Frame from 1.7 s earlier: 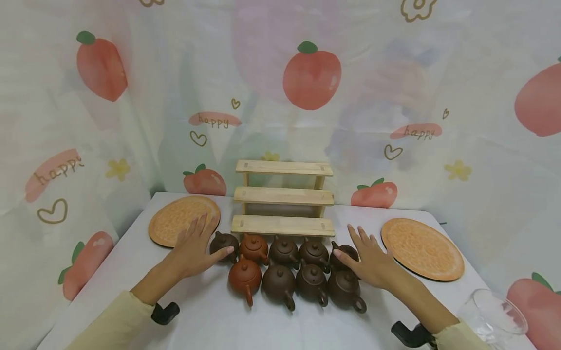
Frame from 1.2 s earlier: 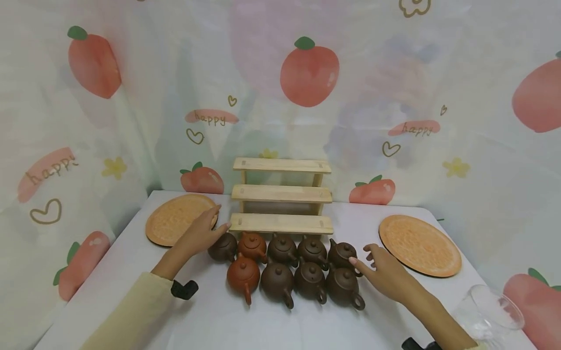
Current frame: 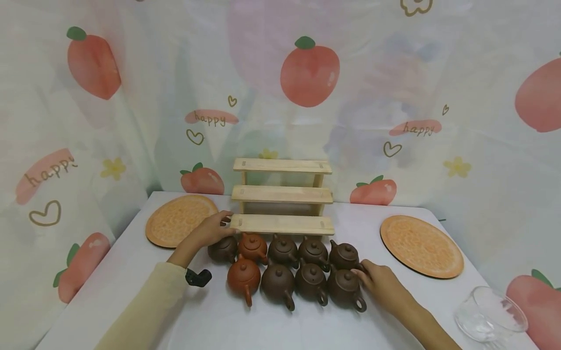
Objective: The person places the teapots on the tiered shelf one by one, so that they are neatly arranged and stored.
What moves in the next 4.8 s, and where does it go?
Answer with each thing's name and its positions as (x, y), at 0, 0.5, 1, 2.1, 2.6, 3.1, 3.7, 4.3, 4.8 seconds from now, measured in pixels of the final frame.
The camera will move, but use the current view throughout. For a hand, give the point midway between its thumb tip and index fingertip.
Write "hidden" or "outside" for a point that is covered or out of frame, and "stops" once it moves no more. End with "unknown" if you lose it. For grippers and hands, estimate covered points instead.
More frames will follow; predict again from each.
dark brown clay teapot: (344, 256) (345, 256) (350, 247) (333, 182) (323, 159) (317, 158) stops
right hand: (365, 273) (367, 272) (371, 264) (353, 198) (341, 173) (334, 169) (331, 169) (343, 193) (354, 254)

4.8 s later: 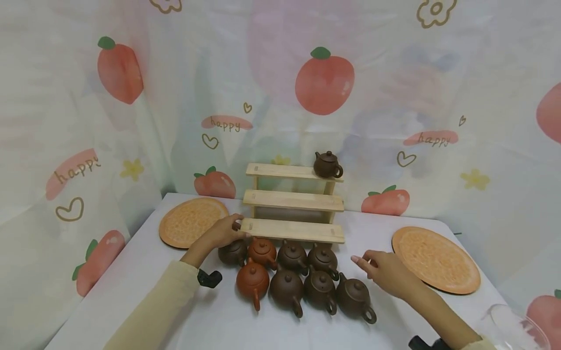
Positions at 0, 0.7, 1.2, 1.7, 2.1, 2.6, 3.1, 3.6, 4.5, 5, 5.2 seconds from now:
dark brown clay teapot: (353, 297) (353, 297) (353, 296) (354, 295) (356, 294) (359, 276) (353, 239) (332, 203) (301, 165) stops
right hand: (365, 264) (372, 306) (370, 317) (374, 314) (380, 314) (382, 296) (373, 259) (352, 220) (319, 180) (315, 167) (314, 168)

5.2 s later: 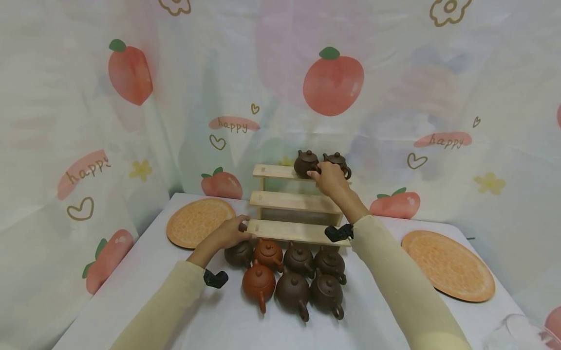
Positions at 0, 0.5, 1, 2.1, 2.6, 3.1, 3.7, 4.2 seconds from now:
dark brown clay teapot: (330, 261) (330, 261) (330, 261) (330, 261) (330, 262) (331, 262) (333, 262) (331, 246)
right hand: (322, 169) (321, 174) (327, 183) (355, 276) (355, 278) (354, 279) (356, 277) (354, 262)

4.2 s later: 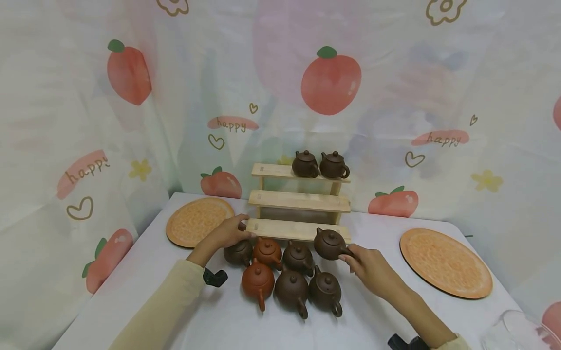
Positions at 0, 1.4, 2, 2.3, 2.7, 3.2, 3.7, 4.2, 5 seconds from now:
dark brown clay teapot: (330, 244) (281, 180) (278, 163) stops
right hand: (352, 260) (302, 194) (294, 174) (291, 172) (291, 168) (292, 170) (301, 194) (334, 247) (345, 311)

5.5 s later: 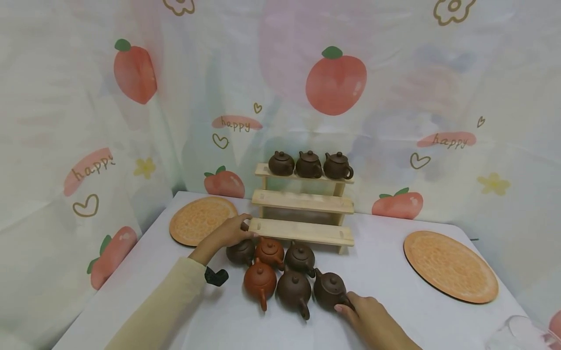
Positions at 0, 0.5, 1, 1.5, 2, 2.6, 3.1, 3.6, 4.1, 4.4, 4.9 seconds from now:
dark brown clay teapot: (330, 290) (339, 286) (341, 284) (345, 273) (349, 233) (345, 200) (341, 196) stops
right hand: (349, 307) (360, 306) (362, 304) (368, 293) (369, 253) (364, 217) (360, 212) (359, 212) (360, 216) (358, 232) (324, 272)

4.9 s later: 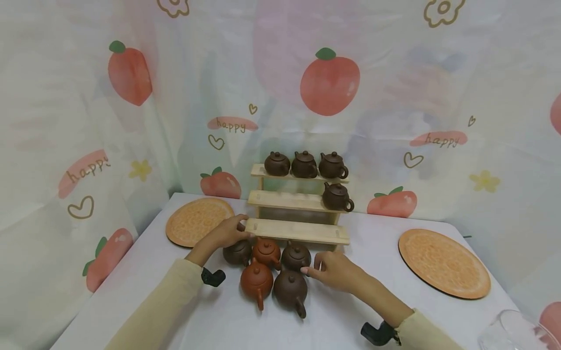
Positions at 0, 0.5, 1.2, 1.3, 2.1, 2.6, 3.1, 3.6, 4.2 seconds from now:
dark brown clay teapot: (296, 257) (296, 257) (298, 259) (299, 259) (305, 256) (306, 229) (302, 202) (302, 196) (303, 196)
right hand: (320, 270) (319, 274) (322, 272) (323, 273) (329, 270) (329, 245) (322, 218) (321, 209) (321, 209)

